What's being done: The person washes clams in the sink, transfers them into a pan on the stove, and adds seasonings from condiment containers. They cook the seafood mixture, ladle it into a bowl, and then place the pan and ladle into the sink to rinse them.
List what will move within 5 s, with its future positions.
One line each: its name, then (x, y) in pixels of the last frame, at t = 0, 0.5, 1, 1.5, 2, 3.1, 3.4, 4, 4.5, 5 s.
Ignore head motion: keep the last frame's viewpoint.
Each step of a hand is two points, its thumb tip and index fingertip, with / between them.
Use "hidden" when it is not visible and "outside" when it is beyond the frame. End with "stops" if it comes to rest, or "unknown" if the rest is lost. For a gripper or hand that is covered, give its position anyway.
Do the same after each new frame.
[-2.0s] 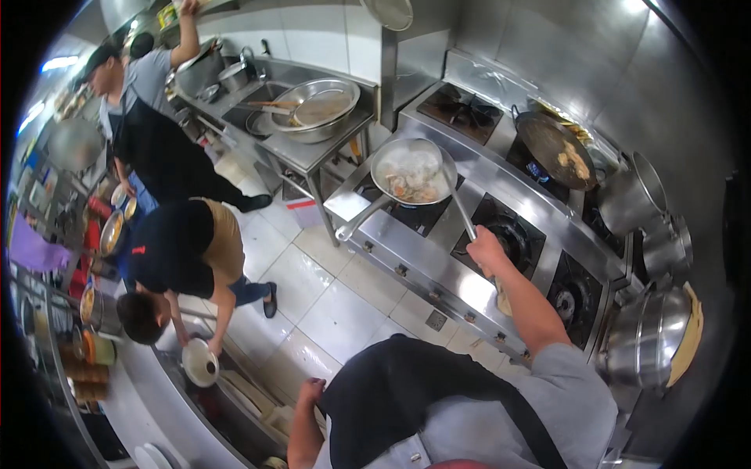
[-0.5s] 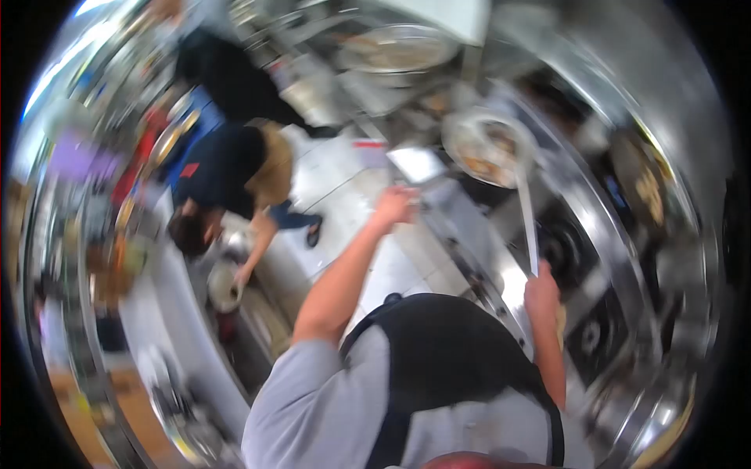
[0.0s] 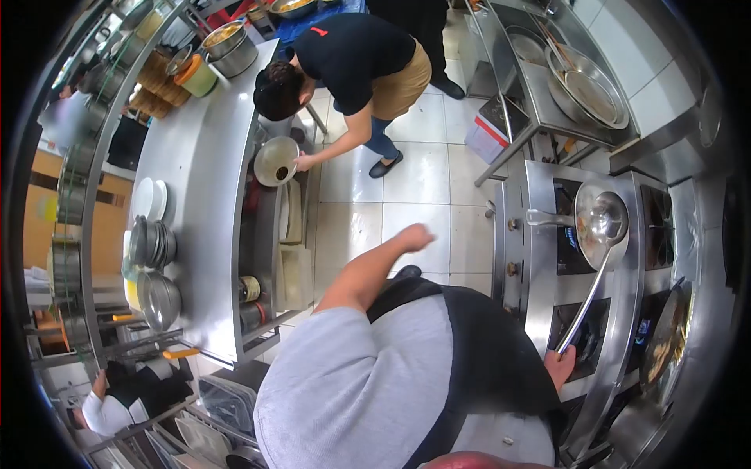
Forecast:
metal ladle with wooden handle: (593, 287) (579, 288) (587, 281) (596, 280) (609, 285) (594, 293) (598, 295) (596, 295) stops
left hand: (435, 238)/(424, 241) (372, 270)/(364, 274) (407, 279)/(400, 277) (379, 284)/(371, 291) (404, 259)/(397, 258) (389, 206)/(385, 208) (391, 161)/(382, 156) (375, 25)/(328, 13) (377, 61)/(335, 42) (385, 167)/(370, 158)
right hand: (554, 354)/(561, 349) (551, 349)/(556, 346) (564, 337)/(570, 333) (575, 332)/(583, 325) (585, 330)/(593, 325) (579, 322)/(581, 323) (589, 324)/(587, 324) (587, 326)/(585, 326) (591, 324)/(589, 324) (579, 324)/(577, 327)

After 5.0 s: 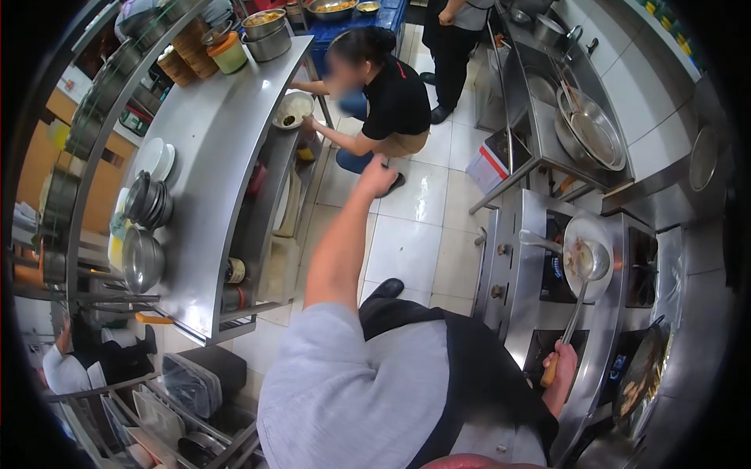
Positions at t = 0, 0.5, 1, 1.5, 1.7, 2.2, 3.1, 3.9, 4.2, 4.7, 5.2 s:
metal ladle with wooden handle: (575, 312) (573, 300) (562, 299) (559, 293) (556, 294) (554, 295) (563, 287) (572, 311) (578, 320) (581, 314) (569, 304)
left hand: (395, 171)/(382, 161) (358, 298)/(347, 304) (337, 178)/(332, 179) (334, 227)/(330, 231) (361, 263)/(358, 259) (351, 274)/(347, 272) (360, 242)/(354, 241) (371, 245)/(367, 244) (366, 248)/(362, 246) (372, 247)/(370, 245) (365, 229)/(357, 232)
right hand: (560, 343)/(558, 345) (545, 340)/(547, 342) (535, 332)/(538, 335) (539, 318)/(539, 322) (543, 315)/(542, 317) (548, 313)/(544, 307) (554, 309)/(548, 308) (550, 330)/(549, 335) (552, 348)/(558, 349) (561, 341)/(567, 339) (552, 324)/(552, 326)

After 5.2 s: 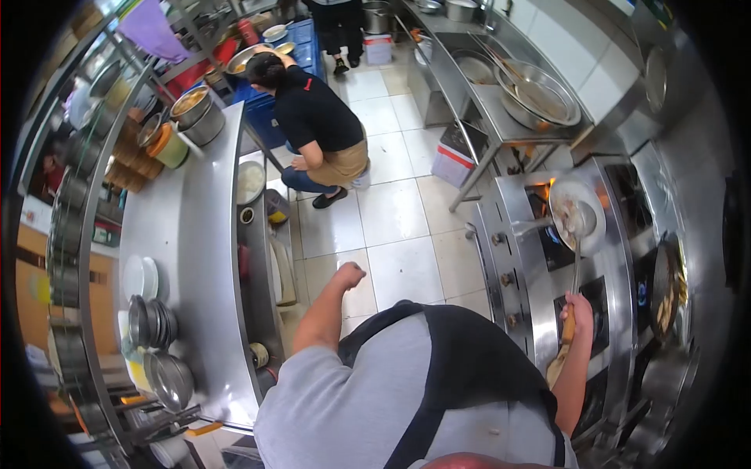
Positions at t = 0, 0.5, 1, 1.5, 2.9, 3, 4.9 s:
left hand: (364, 275)/(358, 281) (343, 278)/(337, 284) (343, 273)/(338, 275) (344, 276)/(339, 279) (371, 291)/(363, 295) (371, 279)/(366, 282) (326, 264)/(322, 271)
right hand: (569, 294)/(570, 296) (571, 289)/(570, 292) (576, 288)/(570, 290) (583, 290)/(573, 292) (561, 306)/(562, 298) (560, 311)/(563, 304) (572, 305)/(578, 298)

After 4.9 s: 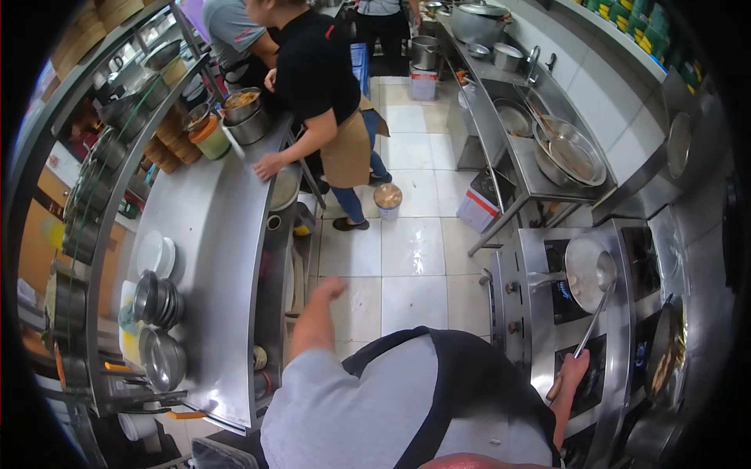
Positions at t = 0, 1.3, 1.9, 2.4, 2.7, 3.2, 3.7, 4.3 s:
metal ladle with wooden handle: (589, 326) (585, 328) (589, 329) (590, 334) (570, 332) (580, 311) (588, 315) (589, 327)
left hand: (346, 285)/(340, 290) (404, 314)/(401, 313) (390, 322)/(386, 321) (400, 315)/(398, 313) (397, 317)/(390, 318) (369, 316)/(365, 322) (368, 319)/(363, 325) (367, 311)/(362, 314)
right hand: (572, 356)/(579, 350) (570, 337)/(568, 340) (572, 347)/(571, 351) (565, 370)/(569, 372) (549, 369)/(552, 369) (560, 346)/(563, 346) (567, 349)/(570, 349) (566, 356)/(569, 355)

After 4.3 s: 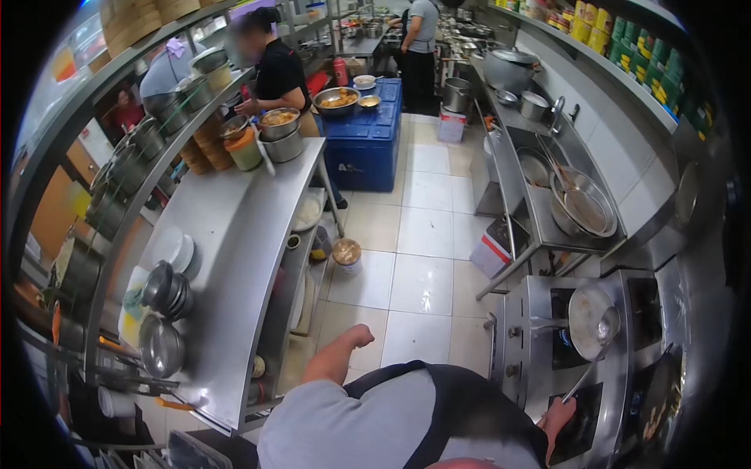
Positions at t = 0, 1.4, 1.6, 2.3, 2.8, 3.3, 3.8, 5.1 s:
metal ladle with wooden handle: (584, 374) (588, 360) (592, 353) (587, 340) (588, 336) (594, 352) (598, 372) (609, 362)
white bowl on a white plate: (173, 251) (173, 251) (173, 251) (174, 255) (202, 256) (215, 274) stops
left hand: (372, 339)/(367, 341) (323, 310)/(323, 311) (256, 267)/(252, 263) (199, 260)/(192, 256) (222, 267)/(215, 267) (240, 301)/(232, 299) (483, 334)/(481, 330) (511, 341)/(511, 332)
right hand: (560, 400)/(563, 400) (565, 384)/(572, 387) (568, 381)/(576, 385) (567, 365)/(571, 368) (563, 366)/(568, 369) (569, 381)/(573, 382) (578, 401)/(579, 401) (592, 393)/(596, 393)

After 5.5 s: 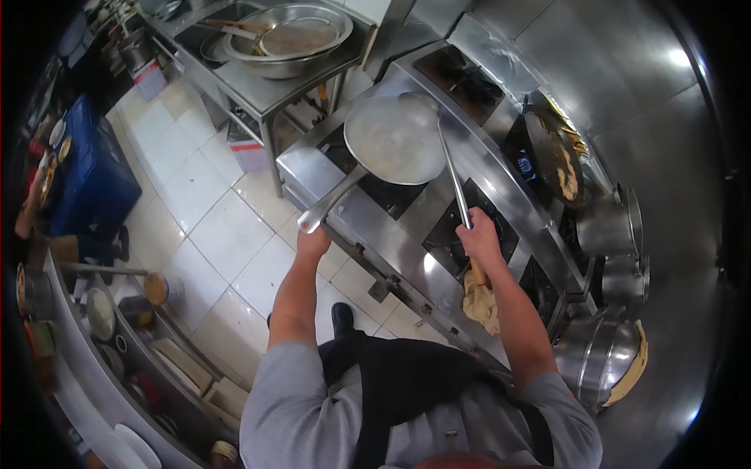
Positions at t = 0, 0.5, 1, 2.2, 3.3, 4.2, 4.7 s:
silver frying pan: (395, 140) (395, 140) (395, 140) (403, 158) (235, 374) (215, 467) outside
metal ladle with wooden handle: (454, 176) (449, 180) (451, 182) (473, 211) (328, 413) outside outside
left hand: (323, 231)/(318, 213) (322, 238)/(322, 220) (322, 227)/(316, 213) (385, 266)/(367, 274) outside outside outside
right hand: (462, 228)/(467, 222) (458, 228)/(462, 223) (458, 230)/(462, 225) (482, 250)/(484, 250) (395, 434)/(397, 427) outside outside

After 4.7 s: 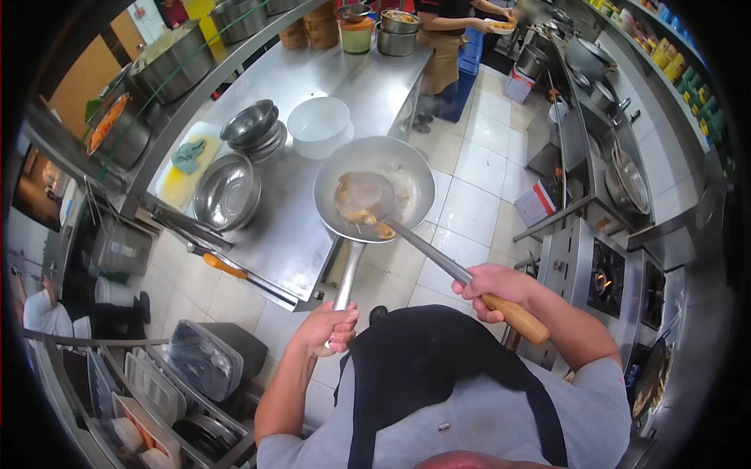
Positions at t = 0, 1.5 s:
silver frying pan: (374, 190) (345, 184)
metal ladle with wooden handle: (431, 253) (354, 139)
left hand: (357, 313)/(348, 312) (335, 312)/(327, 312)
right hand: (468, 293)/(462, 293) (361, 151)/(365, 156)

